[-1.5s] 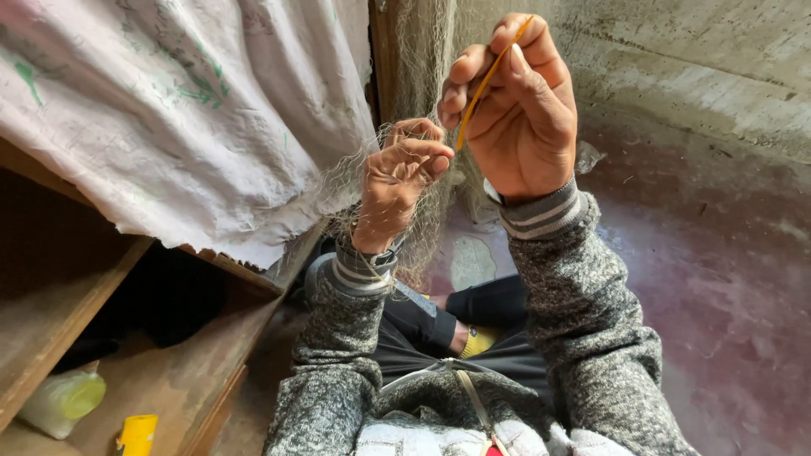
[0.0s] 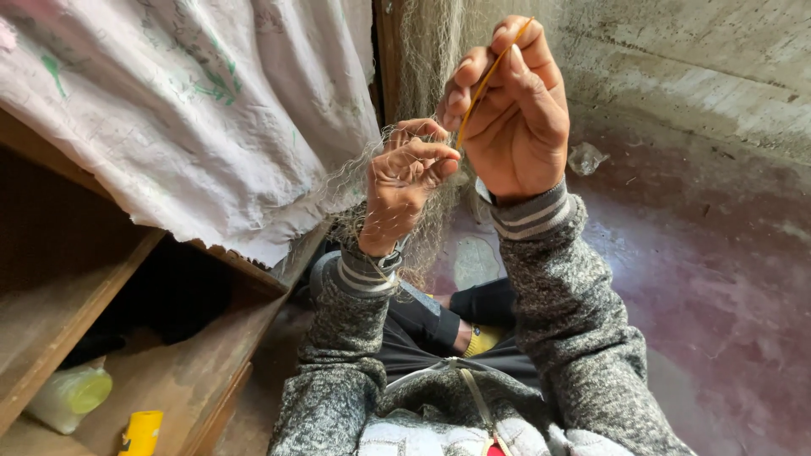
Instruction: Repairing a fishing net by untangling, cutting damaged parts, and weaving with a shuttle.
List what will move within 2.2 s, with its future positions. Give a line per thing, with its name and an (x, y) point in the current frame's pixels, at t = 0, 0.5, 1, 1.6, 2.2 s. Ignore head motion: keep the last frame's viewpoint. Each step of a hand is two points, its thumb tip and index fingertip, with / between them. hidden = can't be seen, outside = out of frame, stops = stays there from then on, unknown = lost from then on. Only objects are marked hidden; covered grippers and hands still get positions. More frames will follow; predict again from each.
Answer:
orange netting shuttle: (485, 81) (539, 100) (432, 157) (439, 102) (441, 93)
pale mesh fishing net: (416, 171) (401, 166) (390, 169) (380, 162) (380, 142)
left hand: (457, 165)/(454, 155) (397, 155)/(399, 158) (387, 144)/(394, 141) (345, 131)/(355, 141) (362, 116)/(360, 101)
right hand: (509, 61)/(502, 51) (516, 115)/(504, 124) (393, 163)/(394, 144) (414, 100)/(410, 105) (416, 85)/(416, 98)

